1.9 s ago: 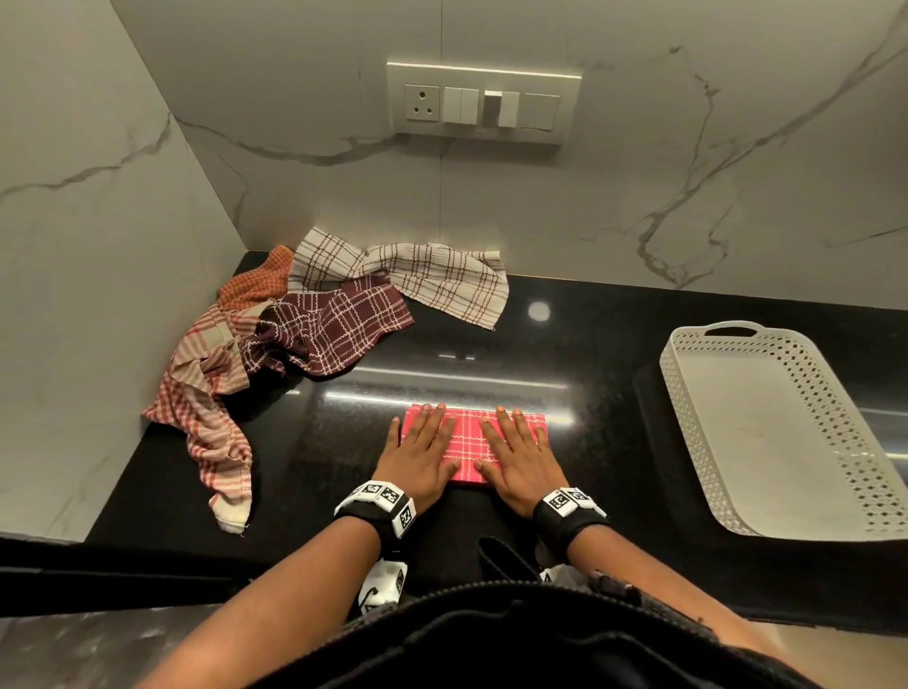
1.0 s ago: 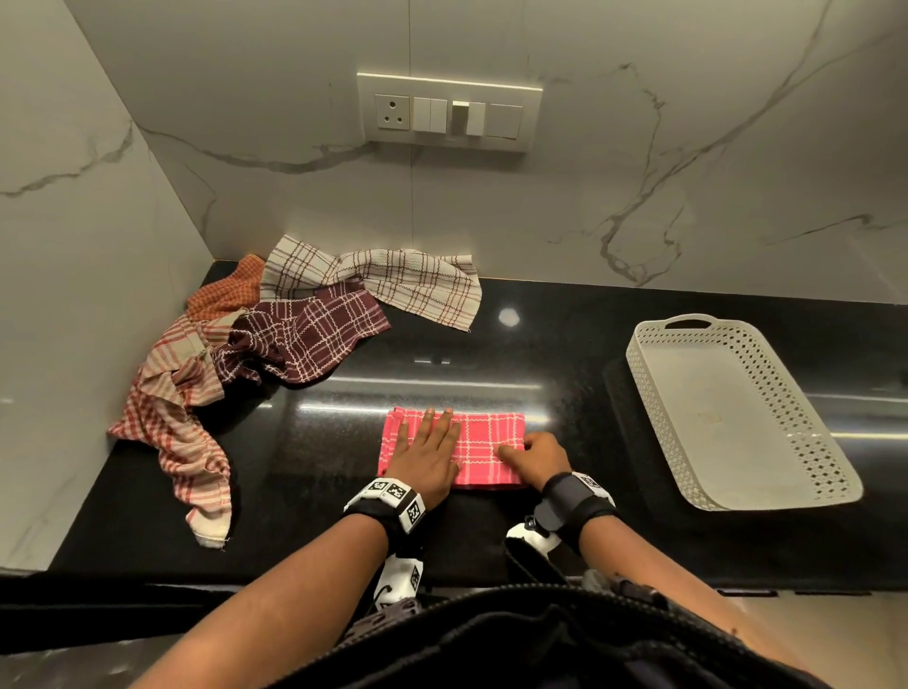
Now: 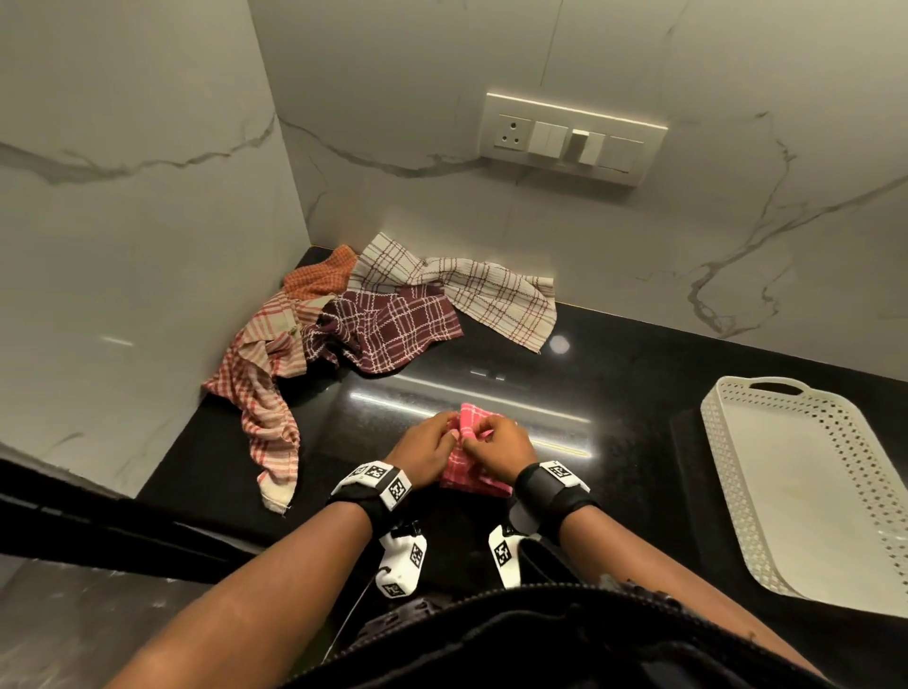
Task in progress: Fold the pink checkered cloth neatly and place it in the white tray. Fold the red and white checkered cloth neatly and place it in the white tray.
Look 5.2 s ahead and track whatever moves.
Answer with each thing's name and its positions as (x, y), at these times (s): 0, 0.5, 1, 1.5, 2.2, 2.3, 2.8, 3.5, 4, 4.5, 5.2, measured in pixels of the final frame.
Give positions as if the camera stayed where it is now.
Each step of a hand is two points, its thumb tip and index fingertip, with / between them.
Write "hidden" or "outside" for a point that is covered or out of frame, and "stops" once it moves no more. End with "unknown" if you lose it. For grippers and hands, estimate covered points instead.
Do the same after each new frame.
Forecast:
pink checkered cloth: (468, 455) (477, 449) (497, 416) (550, 326) (548, 331) (562, 342) (665, 376) (848, 536) (802, 548) stops
left hand: (453, 434)/(462, 417) (449, 454)/(448, 418) (497, 422)/(471, 373) (563, 310)/(534, 288) (544, 278)/(546, 303) (554, 295)/(556, 321) (645, 326)/(632, 343) (769, 528)/(773, 496) (765, 527)/(766, 498) (768, 519)/(768, 492) (532, 440)/(532, 414)
right hand: (466, 438)/(472, 441) (511, 451)/(515, 462) (503, 440)/(508, 425) (580, 279)/(567, 296) (588, 284)/(577, 305) (605, 299)/(592, 314) (672, 357)/(674, 352) (850, 520)/(847, 516) (817, 557)/(820, 534) (811, 536)/(828, 512) (634, 440)/(632, 416)

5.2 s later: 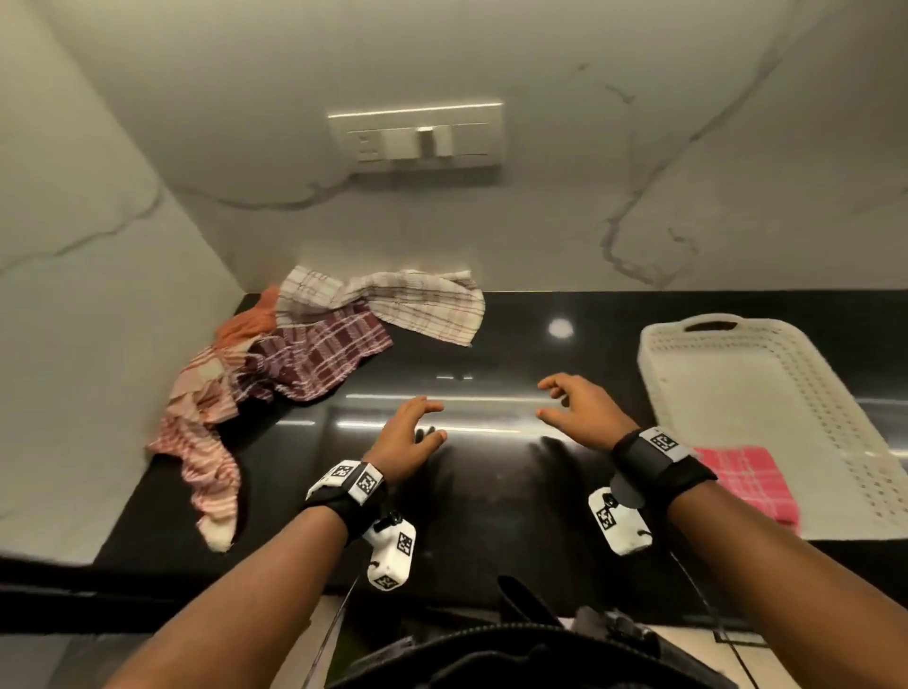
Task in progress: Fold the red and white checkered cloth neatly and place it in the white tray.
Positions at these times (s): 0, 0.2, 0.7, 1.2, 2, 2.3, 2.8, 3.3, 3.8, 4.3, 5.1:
red and white checkered cloth: (199, 423) (199, 423) (197, 425) (214, 437) (255, 257) (358, 231) (441, 251) (448, 259) (423, 213) (454, 385) (465, 423)
left hand: (451, 434)/(451, 409) (335, 442)/(334, 419) (196, 467)/(183, 438) (180, 412)/(180, 407) (152, 123)/(164, 152) (252, 93)/(254, 119) (277, 170)/(285, 183) (244, 135)/(253, 145) (174, 117)/(196, 130) (305, 467)/(314, 459) (353, 496)/(368, 488)
right hand: (548, 414)/(547, 390) (430, 421)/(432, 402) (205, 386)/(218, 372) (179, 396)/(186, 394) (247, 135)/(253, 151) (402, 54)/(388, 74) (583, 37)/(565, 36) (626, 62)/(630, 91) (663, 90)/(638, 104) (586, 470)/(599, 474) (542, 489)/(539, 488)

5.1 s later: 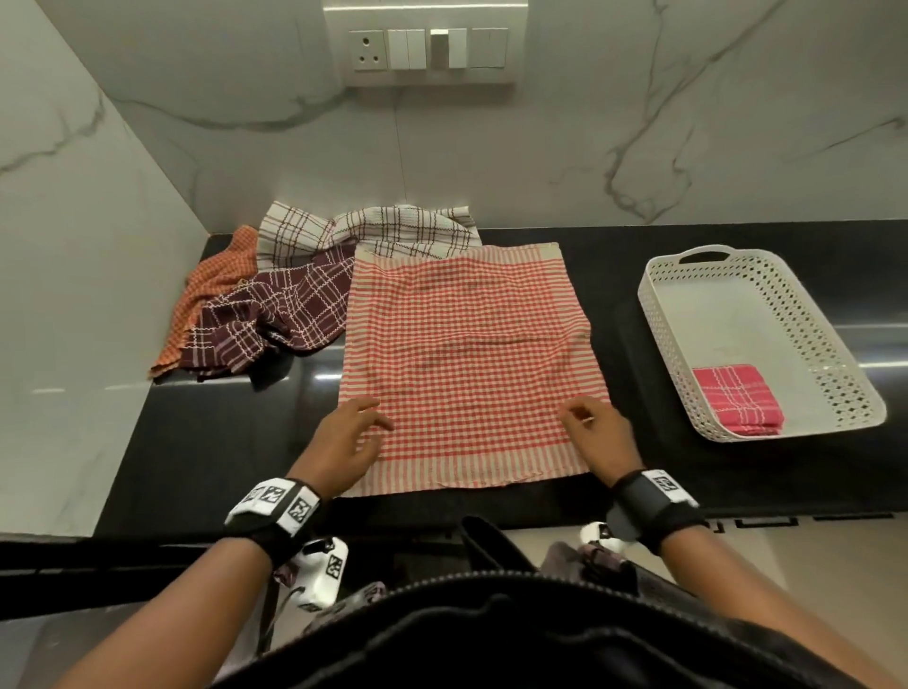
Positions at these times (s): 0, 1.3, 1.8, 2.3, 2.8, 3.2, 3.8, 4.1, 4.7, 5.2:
left hand: (380, 439)/(391, 430) (418, 476)/(393, 399) (435, 384)/(421, 339) (402, 330)/(397, 316) (359, 246)/(364, 247) (359, 256)/(364, 252) (345, 246)/(345, 228) (429, 294)/(433, 268) (412, 303)/(403, 268) (404, 367)/(396, 328)
right hand: (562, 415)/(559, 415) (562, 404)/(582, 369) (486, 364)/(489, 329) (538, 318)/(557, 302) (521, 250)/(522, 240) (541, 258)/(544, 250) (560, 232)/(562, 228) (461, 286)/(462, 267) (513, 283)/(537, 260) (505, 345)/(516, 319)

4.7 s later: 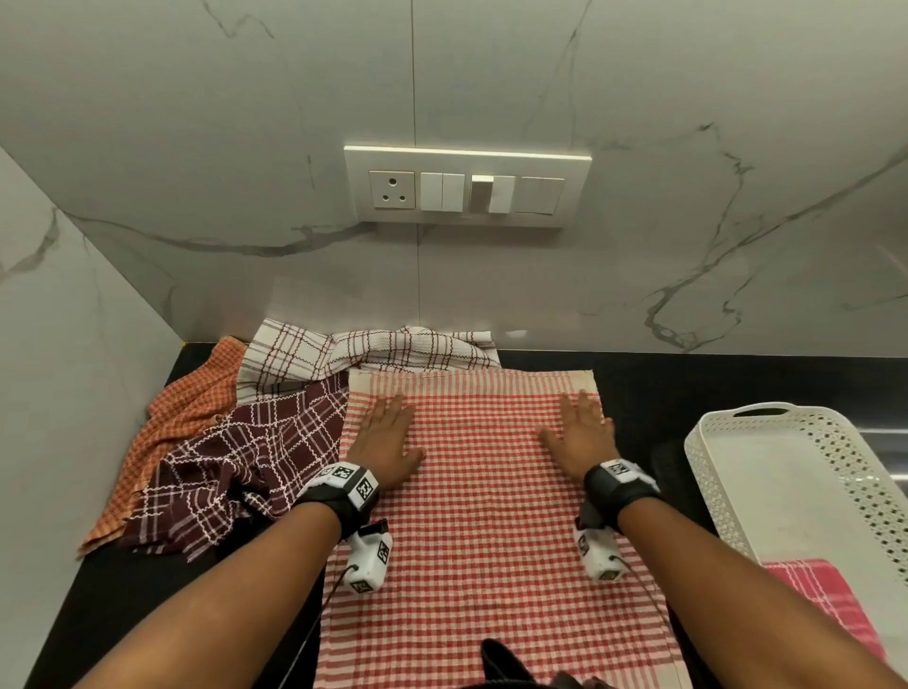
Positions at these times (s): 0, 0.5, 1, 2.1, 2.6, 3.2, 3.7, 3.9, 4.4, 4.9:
red and white checkered cloth: (485, 511) (485, 511) (485, 511) (485, 511) (486, 522) (490, 505) (488, 487) (485, 475) (482, 468) (503, 562)
left hand: (423, 450)/(413, 401) (413, 556)/(403, 488) (470, 611)/(456, 536) outside/(396, 612) outside (323, 626)/(320, 621) (322, 602)/(340, 564) (324, 561)/(336, 535) (376, 490)/(364, 501) (352, 593)/(351, 597)
right hand: (542, 428)/(567, 396) (538, 528)/(546, 478) (480, 597)/(484, 532) (620, 649)/(615, 589) (673, 666)/(697, 672) (682, 593)/(672, 587) (661, 533)/(656, 530) (660, 494)/(658, 498) (611, 470)/(609, 475) (664, 570)/(657, 577)

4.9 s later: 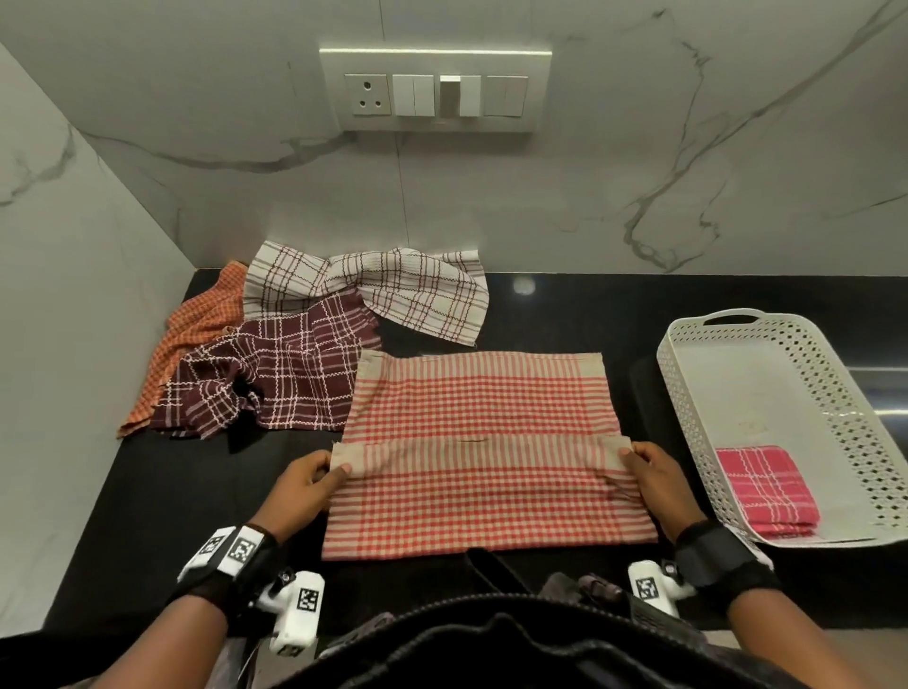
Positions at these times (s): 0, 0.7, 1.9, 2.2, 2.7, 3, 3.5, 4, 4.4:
red and white checkered cloth: (485, 455) (488, 419) (485, 417) (486, 401) (496, 315) (494, 391) (495, 439) stops
left hand: (347, 465)/(347, 471) (357, 364)/(360, 366) (359, 353)/(359, 350) (337, 344)/(337, 336) (315, 293)/(317, 284) (341, 428)/(345, 418) (336, 468)/(361, 462) (400, 481)/(407, 461) (442, 432)/(449, 404)
right hand: (625, 452)/(619, 459) (611, 355)/(608, 361) (594, 369)/(601, 368) (618, 353)/(623, 335) (675, 301)/(674, 294) (671, 444)/(661, 434) (654, 488)/(632, 478) (578, 478)/(575, 475) (545, 418)/(553, 395)

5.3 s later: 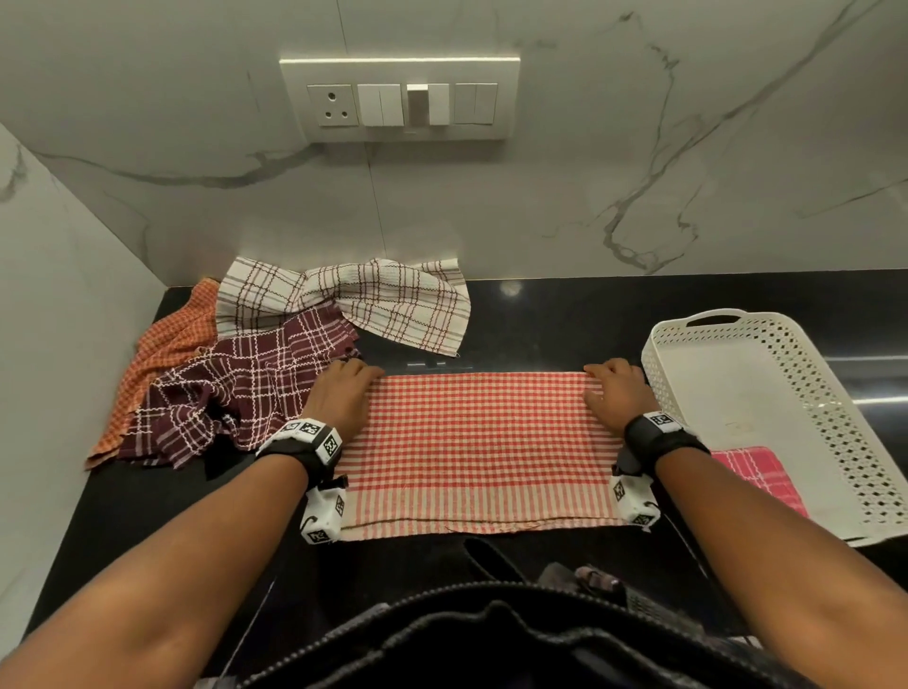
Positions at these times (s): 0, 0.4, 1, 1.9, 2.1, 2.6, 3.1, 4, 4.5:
red and white checkered cloth: (482, 452) (486, 453) (487, 483) (490, 489) stops
left hand: (364, 394)/(378, 372) (351, 385)/(352, 379) (334, 441)/(334, 449) (333, 520)/(330, 506) (331, 524)/(328, 508) (416, 503)/(426, 462) (396, 501)/(380, 453) (464, 517)/(456, 463) (463, 518)/(454, 464)
right hand: (588, 394)/(590, 369) (603, 386)/(604, 390) (638, 422)/(633, 435) (651, 505)/(651, 487) (649, 503)/(652, 487) (530, 482)/(529, 456) (466, 504)/(471, 456) (589, 482)/(602, 442) (482, 516)/(479, 471)

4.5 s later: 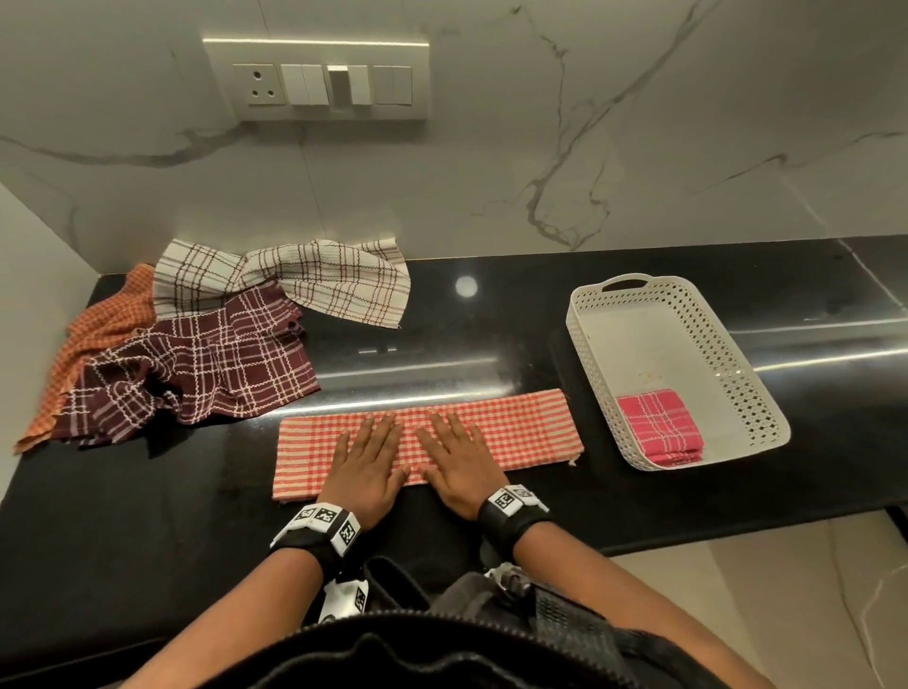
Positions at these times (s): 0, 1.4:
left hand: (405, 468)/(397, 423) (316, 469)/(298, 424)
right hand: (424, 466)/(421, 427) (531, 427)/(550, 425)

